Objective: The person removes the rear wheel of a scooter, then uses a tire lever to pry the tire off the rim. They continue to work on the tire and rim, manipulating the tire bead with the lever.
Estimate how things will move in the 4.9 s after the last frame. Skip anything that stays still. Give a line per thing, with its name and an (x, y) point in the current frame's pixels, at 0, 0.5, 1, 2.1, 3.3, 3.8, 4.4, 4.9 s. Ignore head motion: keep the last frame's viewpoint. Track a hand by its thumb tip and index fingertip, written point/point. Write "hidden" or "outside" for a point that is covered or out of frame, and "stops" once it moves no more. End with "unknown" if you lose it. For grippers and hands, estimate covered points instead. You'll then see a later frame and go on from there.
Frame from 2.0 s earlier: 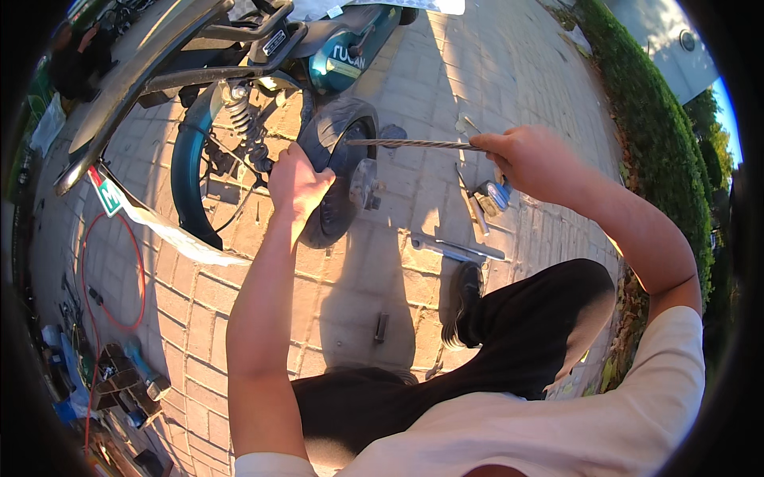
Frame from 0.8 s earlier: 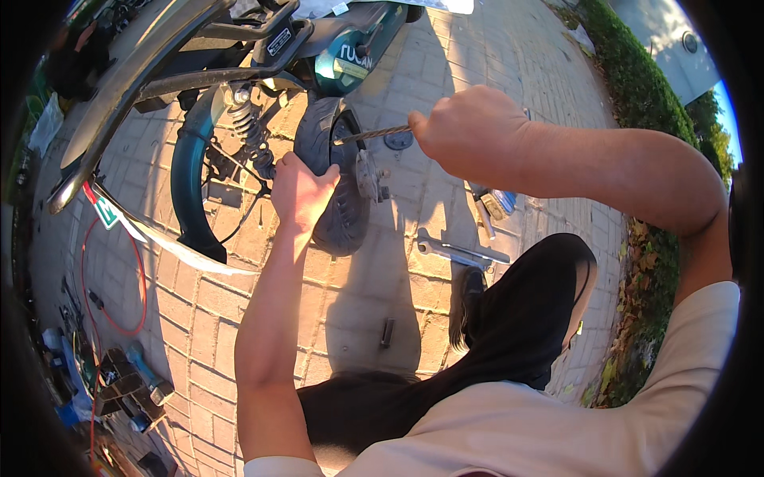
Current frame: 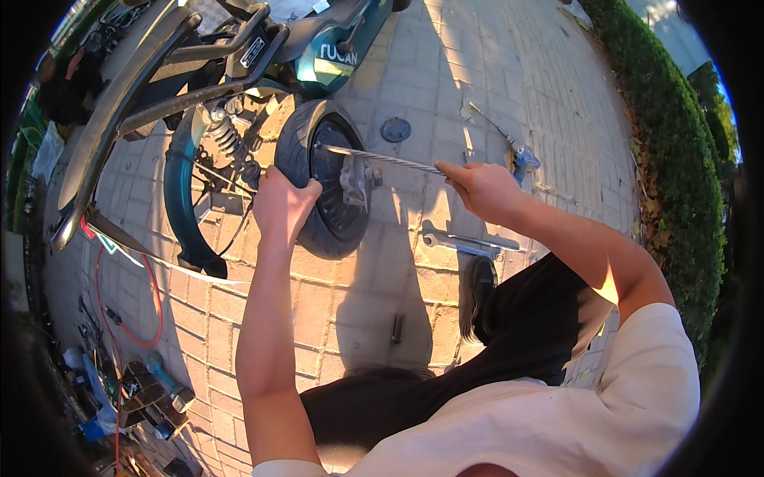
black rubber scooter tire: (322, 179) (329, 178) (343, 178) (330, 169) (347, 194) (344, 175) (339, 177) (336, 177)
long steel tire lever: (403, 162) (406, 117) (432, 110) (361, 204) (454, 152) (435, 144) (423, 109) (397, 191)
black wheel rim with hub motor: (340, 176) (346, 176) (361, 177) (344, 172) (360, 200) (361, 178) (356, 180) (354, 178)
left hand: (310, 185)/(277, 178) (317, 161)/(275, 156) (339, 163)/(303, 160) (318, 144)/(279, 132) (340, 181)/(304, 143) (337, 177)/(301, 165) (326, 176)/(295, 169) (321, 178)/(290, 169)
right hand: (453, 184)/(439, 168) (465, 118)/(454, 117) (485, 97)/(450, 99) (377, 233)/(381, 238) (496, 175)/(492, 163) (487, 153)/(475, 150) (433, 130)/(427, 133) (420, 216)/(424, 213)

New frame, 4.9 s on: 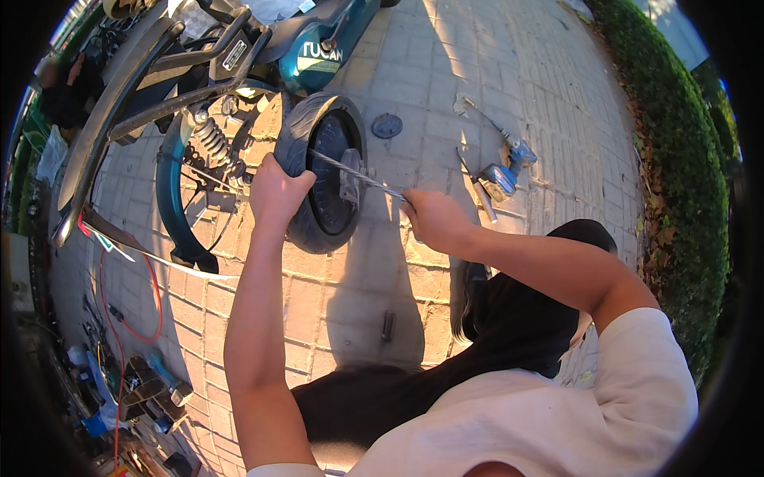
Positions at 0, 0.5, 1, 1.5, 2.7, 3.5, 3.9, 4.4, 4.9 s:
black rubber scooter tire: (320, 174) (326, 169) (333, 177) (363, 187) (358, 206) (342, 177) (338, 170) (349, 174) (356, 169)
long steel tire lever: (380, 186) (355, 231) (446, 102) (381, 81) (347, 123) (350, 46) (407, 111) (403, 111) (432, 109)
black wheel rim with hub motor: (338, 174) (341, 171) (351, 180) (370, 195) (357, 186) (332, 152) (312, 151) stops
left hand: (305, 175)/(276, 167) (326, 181)/(279, 140) (329, 190)/(293, 171) (350, 227)/(322, 190) (375, 234)/(343, 188) (374, 181)/(321, 161) (369, 163)/(323, 153) (381, 168)/(334, 158) (363, 191)/(328, 167)
right hand: (403, 212)/(408, 208) (353, 244)/(349, 256) (479, 119)/(484, 122) (377, 59)/(397, 58) (331, 97)/(344, 88) (365, 7)/outside (452, 109)/(466, 130) (451, 108)/(461, 120) (463, 121)/(463, 133)

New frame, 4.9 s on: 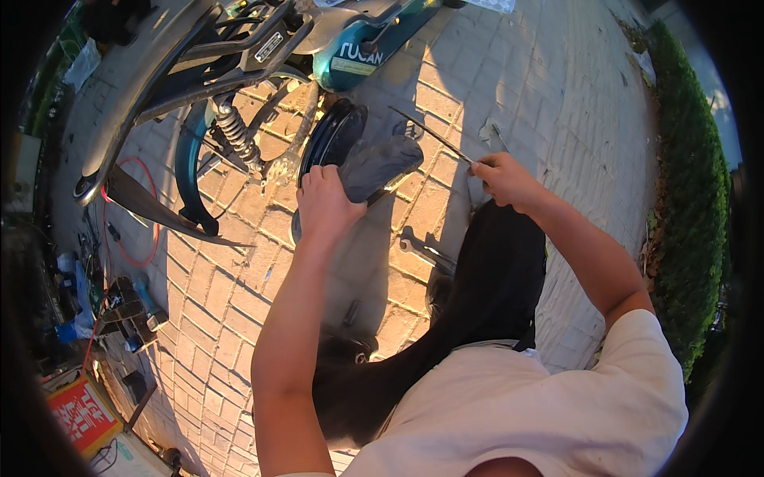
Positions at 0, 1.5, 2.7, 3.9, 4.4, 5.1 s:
black rubber scooter tire: (359, 181) (191, 347) (51, 338) (27, 182) (35, 166) (29, 141)
long steel tire lever: (448, 144) hidden (54, 140) (68, 68) (81, 62) (61, 66)
left hand: (360, 203)/(334, 172) (196, 403)/(157, 369) (50, 350)/(52, 364) (21, 187)/(19, 207) (30, 170)/(28, 185) unknown
right hand: (472, 168)/(470, 176) (621, 435)/(624, 419) (49, 153)/(55, 154) (64, 74)/(66, 78) (78, 68)/(79, 70) (61, 67)/(62, 66)

